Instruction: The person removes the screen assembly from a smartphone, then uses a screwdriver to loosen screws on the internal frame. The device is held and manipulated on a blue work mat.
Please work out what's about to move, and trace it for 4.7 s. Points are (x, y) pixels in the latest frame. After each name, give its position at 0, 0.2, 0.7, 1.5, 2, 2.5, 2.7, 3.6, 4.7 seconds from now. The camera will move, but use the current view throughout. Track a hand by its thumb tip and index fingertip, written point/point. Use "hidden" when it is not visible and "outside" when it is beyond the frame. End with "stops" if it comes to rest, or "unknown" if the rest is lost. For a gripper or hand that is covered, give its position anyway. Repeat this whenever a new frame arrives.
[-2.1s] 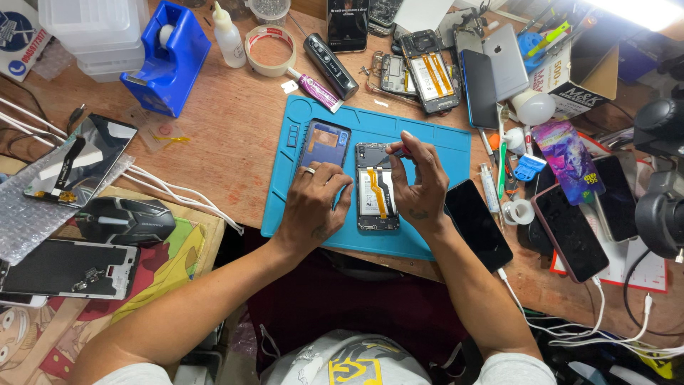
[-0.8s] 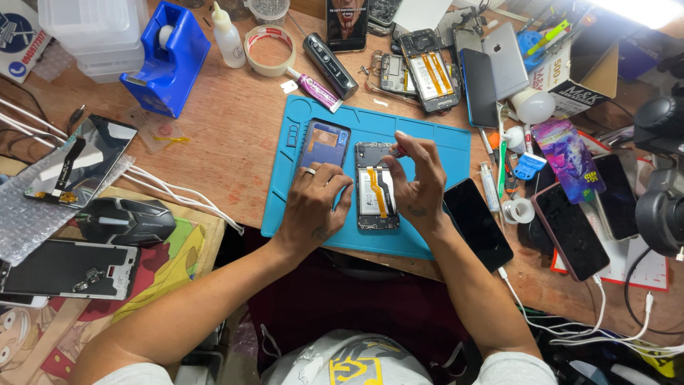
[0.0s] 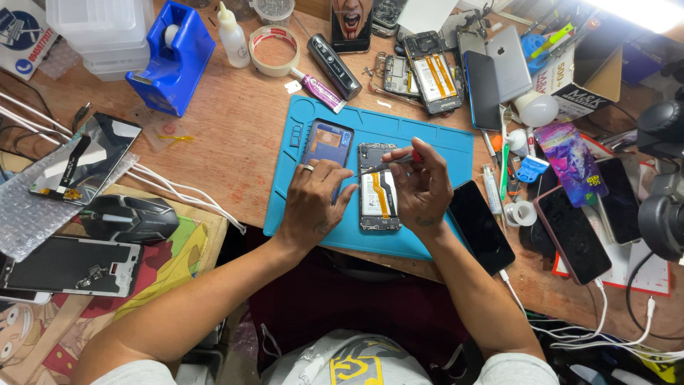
precision screwdriver with red cap: (395, 161) (395, 161) (401, 155) (393, 153) (370, 143) (374, 145) (376, 148) (376, 148) (384, 151)
left hand: (356, 187)/(348, 175) (355, 185)/(348, 178) (335, 171)/(334, 168) (374, 237)/(370, 213) (373, 231)/(368, 218) (372, 231)/(369, 216) (373, 232)/(370, 217) (371, 230)/(371, 216) (339, 153)/(341, 148)
right hand: (391, 168)/(412, 141) (390, 168)/(411, 142) (394, 161)/(415, 136) (385, 158)/(397, 133) (361, 153)/(367, 121) (368, 154)/(374, 125) (374, 150)/(379, 126) (368, 154)/(378, 128) (380, 153)/(393, 125)

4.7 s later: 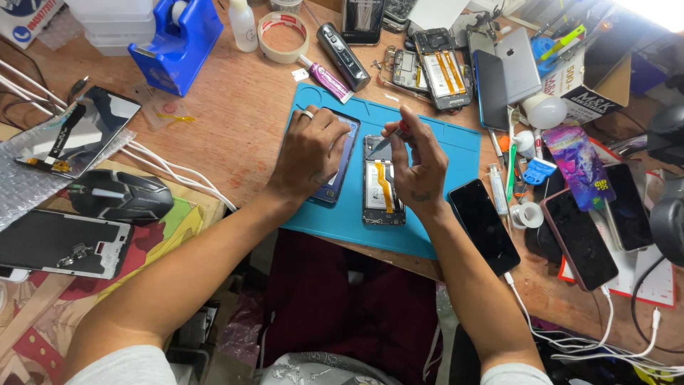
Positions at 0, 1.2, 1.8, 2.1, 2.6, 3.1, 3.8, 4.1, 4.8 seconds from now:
precision screwdriver with red cap: (391, 136) (405, 128) (409, 127) (411, 125) (410, 126) (407, 124) (434, 113) (428, 115) (424, 114)
left hand: (344, 138)/(347, 133) (355, 153)/(348, 150) (354, 144)/(338, 148) (353, 146)/(336, 151) (352, 143)/(335, 152) (349, 141)/(342, 137) (350, 138)/(341, 135) (349, 142)/(334, 148) (348, 140)/(337, 143)
right hand: (387, 139)/(402, 108) (399, 136)/(428, 105) (404, 133)/(433, 103) (404, 131)/(434, 101) (404, 131)/(433, 100) (404, 130)/(432, 99) (432, 114)/(462, 86) (426, 116)/(450, 86) (421, 115)/(439, 86)

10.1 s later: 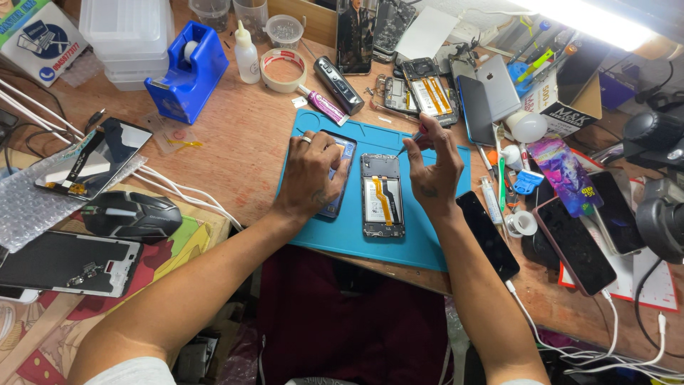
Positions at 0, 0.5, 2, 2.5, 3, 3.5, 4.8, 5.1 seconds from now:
precision screwdriver with red cap: (411, 141) (413, 138) (405, 136) (402, 141) (404, 137) (403, 138) (384, 139) (390, 136)
right hand: (405, 141)/(424, 114) (404, 143)/(427, 110) (398, 144)/(417, 109) (393, 144)/(411, 115) (399, 141)/(414, 110) (394, 143)/(414, 112) (376, 145)/(392, 115) (385, 142)/(403, 109)

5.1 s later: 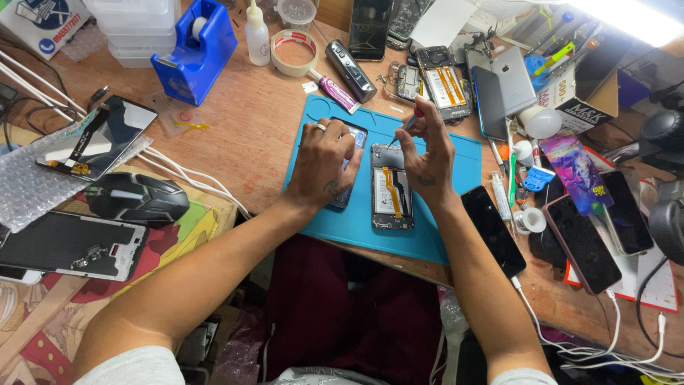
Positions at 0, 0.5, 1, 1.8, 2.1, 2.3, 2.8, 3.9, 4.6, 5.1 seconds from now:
precision screwdriver with red cap: (406, 126) (402, 128) (400, 127) (395, 126) (397, 126) (393, 126) (396, 125) (433, 140) stops
left hand: (361, 153)/(349, 159) (363, 153)/(350, 159) (363, 153)/(350, 158) (361, 152)/(349, 158) (361, 155)/(353, 152) (360, 155)/(356, 147) (361, 152)/(356, 148) (394, 232)/(394, 215) (390, 228)/(386, 219) (391, 225)/(386, 218)
right hand: (400, 133)/(422, 98) (398, 133)/(421, 102) (393, 133)/(415, 100) (391, 129)/(409, 99) (393, 127)/(408, 97) (387, 133)/(406, 100) (393, 130)/(409, 98) (413, 167)/(406, 140) (413, 177)/(400, 157) (418, 177)/(401, 157)

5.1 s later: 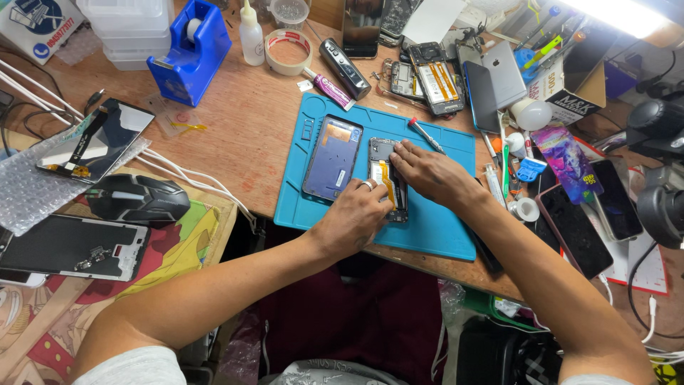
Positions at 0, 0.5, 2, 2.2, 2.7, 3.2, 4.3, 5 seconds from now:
black plastic motherboard cover: (384, 151) (384, 151) (386, 150) (386, 151) (386, 151) (387, 151) (403, 134) (426, 151)
right hand: (411, 171)/(394, 151) (411, 172)/(394, 153) (403, 169)/(396, 154) (405, 168)/(395, 152) (405, 169)/(395, 152) (406, 168)/(391, 147) (420, 148)/(415, 141) (428, 161)/(431, 151)

